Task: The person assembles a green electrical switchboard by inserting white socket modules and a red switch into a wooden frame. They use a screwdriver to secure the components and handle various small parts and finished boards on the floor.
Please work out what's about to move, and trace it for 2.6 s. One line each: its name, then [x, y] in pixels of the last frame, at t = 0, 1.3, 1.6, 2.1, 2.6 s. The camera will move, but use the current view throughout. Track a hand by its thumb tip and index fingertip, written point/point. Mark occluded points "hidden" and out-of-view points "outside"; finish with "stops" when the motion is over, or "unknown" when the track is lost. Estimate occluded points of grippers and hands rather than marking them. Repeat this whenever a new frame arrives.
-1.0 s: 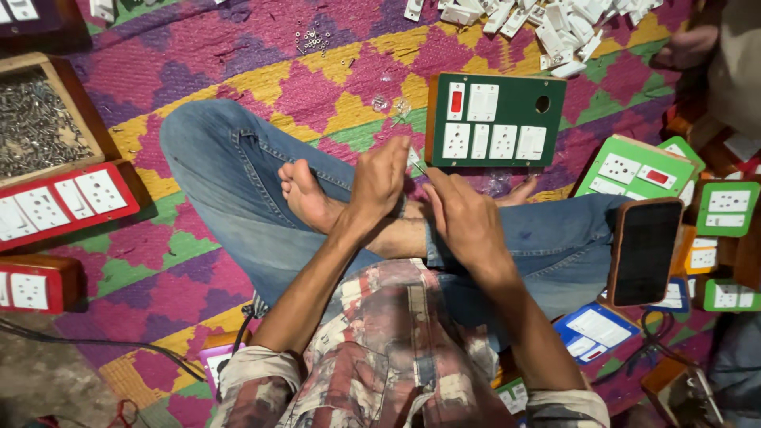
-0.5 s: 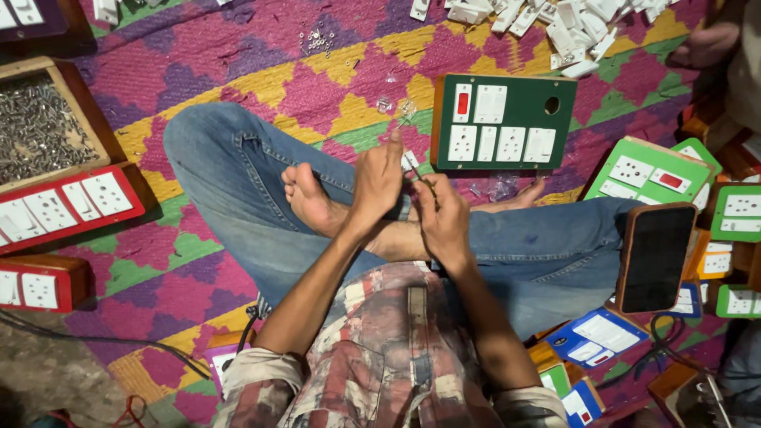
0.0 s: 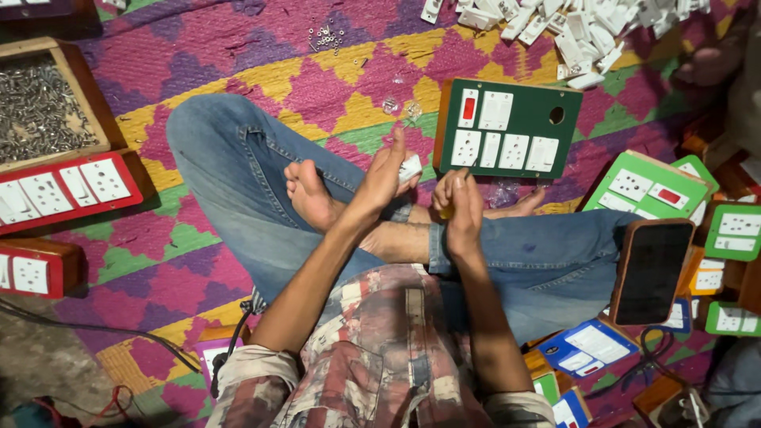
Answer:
small white switch module: [409, 169] [277, 297] [210, 326] [382, 154] [397, 140]
yellow-handled screwdriver: [449, 202] hidden hidden outside hidden
left hand: [401, 136]/[409, 181] [142, 405]/[182, 368] outside [310, 170]/[320, 172] [377, 128]/[406, 149]
right hand: [453, 178]/[446, 189] [404, 179]/[408, 173] [374, 188]/[374, 196] outside [288, 284]/[276, 275]

